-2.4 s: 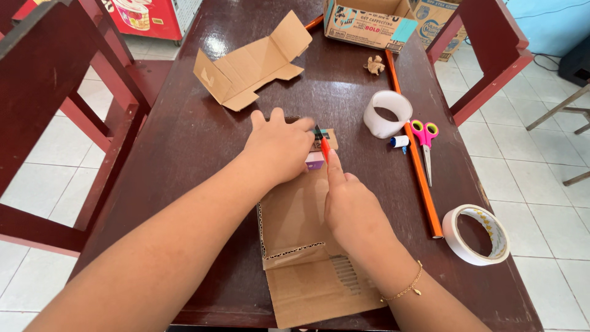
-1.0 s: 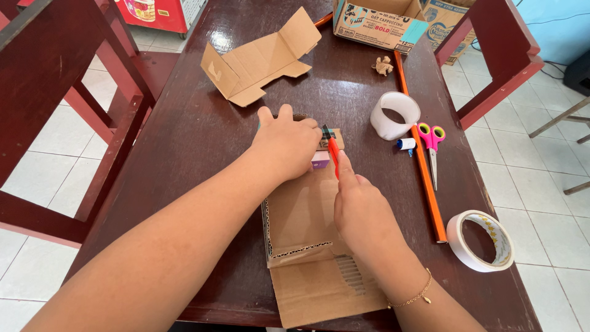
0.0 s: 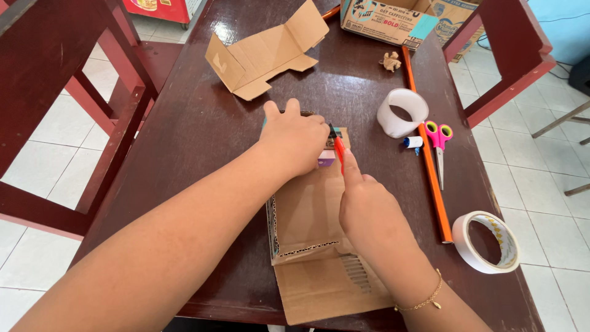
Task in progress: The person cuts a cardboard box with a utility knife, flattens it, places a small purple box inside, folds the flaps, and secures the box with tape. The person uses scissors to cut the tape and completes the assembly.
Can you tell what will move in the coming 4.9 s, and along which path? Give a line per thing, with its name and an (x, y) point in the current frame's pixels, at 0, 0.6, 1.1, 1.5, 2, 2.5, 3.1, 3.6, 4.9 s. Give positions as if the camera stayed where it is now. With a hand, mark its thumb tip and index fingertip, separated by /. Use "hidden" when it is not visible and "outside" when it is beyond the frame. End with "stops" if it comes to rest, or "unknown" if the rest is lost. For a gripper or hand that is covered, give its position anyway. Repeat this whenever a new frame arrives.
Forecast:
orange utility knife: (340, 151) (339, 153) (340, 150) (338, 145) (339, 147) (348, 146) (364, 129) (376, 93) (353, 147)
large flattened cardboard box: (313, 215) (313, 216) (313, 211) (310, 210) (309, 210) (314, 207) (316, 198) (316, 198) (316, 193)
small purple and white box: (326, 158) (326, 158) (327, 157) (325, 156) (326, 157) (316, 153) (329, 143) (328, 136) (329, 148)
left hand: (310, 164)/(313, 142) (308, 161)/(312, 144) (308, 163)/(310, 146) (309, 163)/(310, 141) (309, 164)/(311, 142) (303, 162)/(307, 117) (317, 164)/(322, 138) (325, 153)/(321, 123) (334, 124)/(320, 117)
right hand: (352, 193)/(353, 150) (354, 195)/(353, 155) (357, 191)/(354, 151) (355, 178)/(350, 142) (353, 189)/(349, 149) (365, 164)/(354, 136) (380, 141)/(358, 132) (380, 82)/(377, 94) (348, 205)/(363, 148)

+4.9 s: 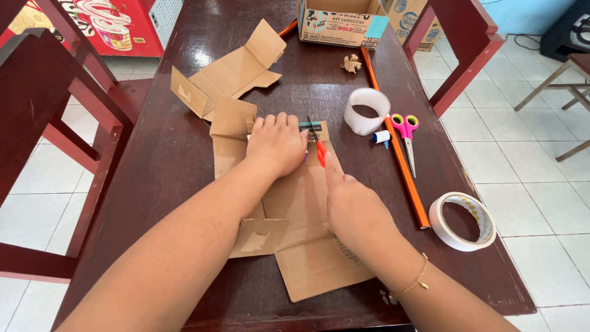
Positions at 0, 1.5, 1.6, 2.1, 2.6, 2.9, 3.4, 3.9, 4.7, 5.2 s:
orange utility knife: (322, 153) (328, 159) (328, 153) (320, 149) (320, 153) (328, 165) (369, 176) (367, 197) stops
large flattened cardboard box: (297, 203) (299, 202) (300, 202) (299, 203) (300, 202) (303, 201) (294, 208) (281, 211) (284, 209) (291, 208)
small purple and white box: (304, 157) hidden hidden hidden hidden hidden hidden (263, 154) (275, 152) (285, 156)
left hand: (305, 133)/(291, 129) (309, 143)/(290, 129) (309, 143)/(291, 130) (309, 144)/(291, 130) (308, 144)/(289, 129) (307, 142)/(290, 129) (304, 155)/(291, 136) (198, 96)/(191, 98) (269, 174)/(236, 122) (276, 169)/(272, 136)
right hand: (327, 210)/(333, 152) (345, 211)/(343, 159) (336, 221)/(342, 155) (335, 187)/(333, 147) (342, 192)/(333, 152) (350, 207)/(342, 163) (390, 219)/(381, 179) (279, 182)/(284, 133) (335, 141)/(325, 116) (322, 135)/(316, 127)

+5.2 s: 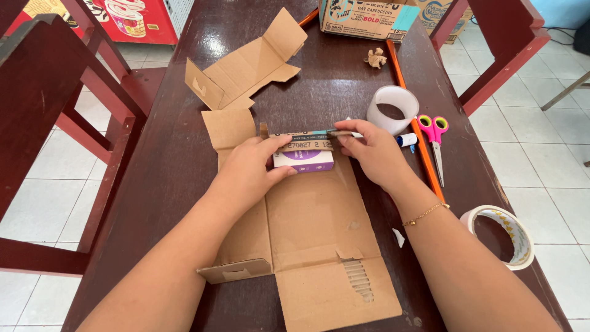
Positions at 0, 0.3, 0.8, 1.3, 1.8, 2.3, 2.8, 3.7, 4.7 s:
large flattened cardboard box: (308, 215) (308, 215) (309, 215) (306, 221) (307, 235) (307, 235) (307, 236) (228, 159) (238, 137)
small purple and white box: (303, 159) (304, 159) (304, 159) (306, 165) (314, 180) (313, 179) (314, 177) (288, 157) (259, 177)
left hand: (293, 172)/(289, 136) (292, 173)/(287, 139) (293, 173)/(288, 136) (295, 175)/(290, 145) (302, 192)/(299, 160) (301, 190)/(299, 157) (299, 199)/(270, 187) (302, 219)/(247, 166) (261, 199)/(259, 160)
right hand: (342, 137)/(336, 127) (341, 138)/(337, 129) (340, 161)/(334, 128) (342, 133)/(345, 130) (351, 142)/(353, 115) (323, 178)/(320, 143) (325, 161)/(322, 143) (330, 160)/(336, 125) (289, 211)/(297, 191)

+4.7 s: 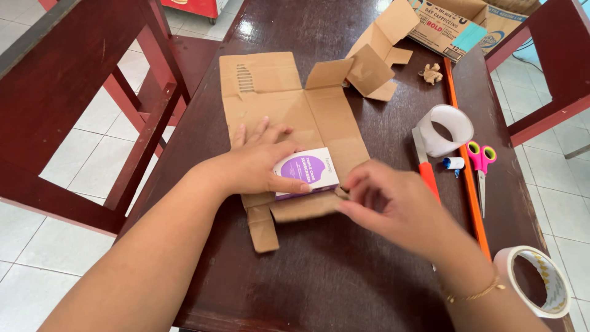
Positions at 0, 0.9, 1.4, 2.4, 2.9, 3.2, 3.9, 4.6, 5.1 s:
large flattened cardboard box: (297, 127) (312, 141) (317, 143) (324, 148) (324, 149) (325, 148) (327, 147) (343, 145) (388, 157)
small purple and white box: (305, 172) (309, 171) (314, 173) (314, 175) (313, 174) (311, 173) (315, 173) (332, 174) (322, 180)
left hand: (304, 195)/(305, 154) (301, 204)/(308, 174) (304, 203)/(307, 178) (305, 205)/(305, 179) (304, 206)/(304, 178) (305, 203)/(315, 172) (306, 201)/(314, 173) (328, 201)/(339, 165) (335, 173)/(332, 160)
right hand: (338, 214)/(346, 195) (330, 201)/(339, 183) (360, 177)/(354, 164) (348, 199)/(352, 204) (348, 199)/(348, 199) (347, 199)/(350, 207) (344, 192)/(342, 187) (364, 170)/(370, 167) (502, 263)/(524, 275)

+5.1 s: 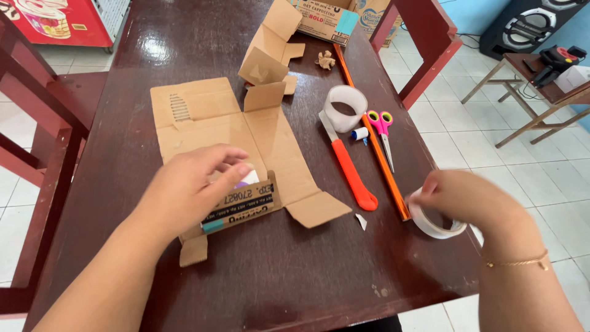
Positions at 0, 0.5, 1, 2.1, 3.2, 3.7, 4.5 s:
large flattened cardboard box: (242, 143) (163, 136) stops
white tape roll: (437, 214) (390, 157) (222, 129) (228, 142) (225, 164) (227, 124) (218, 161)
left hand: (242, 170)/(241, 159) (252, 181)/(246, 171) (242, 166)/(230, 125) (241, 185)/(244, 158) (243, 173)/(242, 172) (263, 178)/(221, 101) (251, 188)/(240, 124)
right hand: (413, 201)/(431, 204) (387, 150)/(399, 148) (272, 156)/(267, 142) (263, 169)/(259, 108) (266, 168)/(257, 139) (253, 167)/(252, 141) (257, 161)/(254, 154)

